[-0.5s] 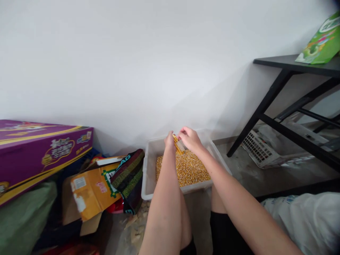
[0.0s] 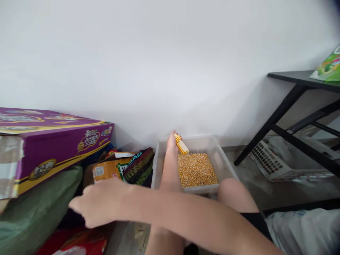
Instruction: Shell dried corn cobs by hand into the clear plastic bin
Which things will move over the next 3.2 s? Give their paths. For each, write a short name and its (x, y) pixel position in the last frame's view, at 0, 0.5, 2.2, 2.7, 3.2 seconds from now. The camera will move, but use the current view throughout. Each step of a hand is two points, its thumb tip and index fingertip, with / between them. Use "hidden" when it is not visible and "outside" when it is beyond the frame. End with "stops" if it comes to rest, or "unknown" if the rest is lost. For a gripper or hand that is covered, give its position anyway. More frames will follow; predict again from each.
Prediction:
dried yellow corn cob: (181, 145) (183, 139) (192, 144) (194, 147) (191, 151)
left hand: (175, 131)/(177, 135) (176, 126)/(179, 130) (186, 132)/(189, 135) (195, 132)/(194, 136) (193, 138)/(192, 141)
right hand: (81, 226)/(76, 226) (189, 145)/(187, 140) (198, 142)/(197, 147) (192, 139)/(189, 145) (191, 145)/(189, 150)

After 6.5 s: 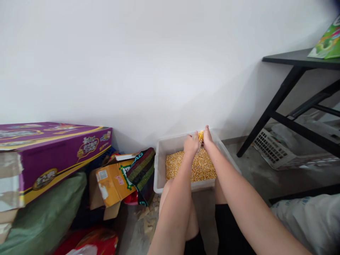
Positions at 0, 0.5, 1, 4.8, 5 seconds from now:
dried yellow corn cob: (200, 139) (198, 139) (191, 142) (201, 137) (201, 138)
left hand: (197, 132)/(194, 138) (194, 134)/(195, 140) (187, 131)/(194, 141) (203, 134)/(204, 132) (200, 133)/(202, 133)

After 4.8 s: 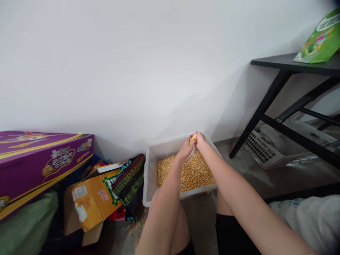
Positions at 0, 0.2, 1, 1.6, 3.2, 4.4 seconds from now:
dried yellow corn cob: (193, 143) (193, 143) (197, 138) (199, 138) stops
left hand: (196, 139)/(196, 138) (192, 138)/(194, 138) (190, 135)/(191, 135) (202, 141)/(200, 141) (200, 139)/(200, 134) (204, 141)/(199, 141)

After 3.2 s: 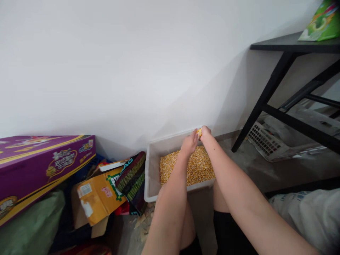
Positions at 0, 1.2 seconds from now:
left hand: (198, 135)/(198, 130) (202, 136)/(197, 137)

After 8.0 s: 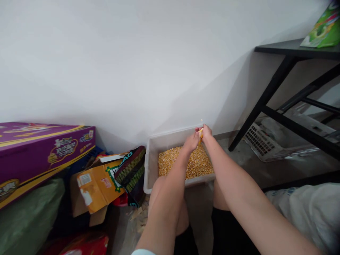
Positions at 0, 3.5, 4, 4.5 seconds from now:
dried yellow corn cob: (200, 135) (194, 140) (192, 140) hidden
left hand: (198, 132)/(201, 135) (185, 124)/(189, 132) (187, 125)/(190, 134) (185, 123)/(189, 129)
right hand: (203, 125)/(202, 127) (194, 127)/(189, 136) unknown

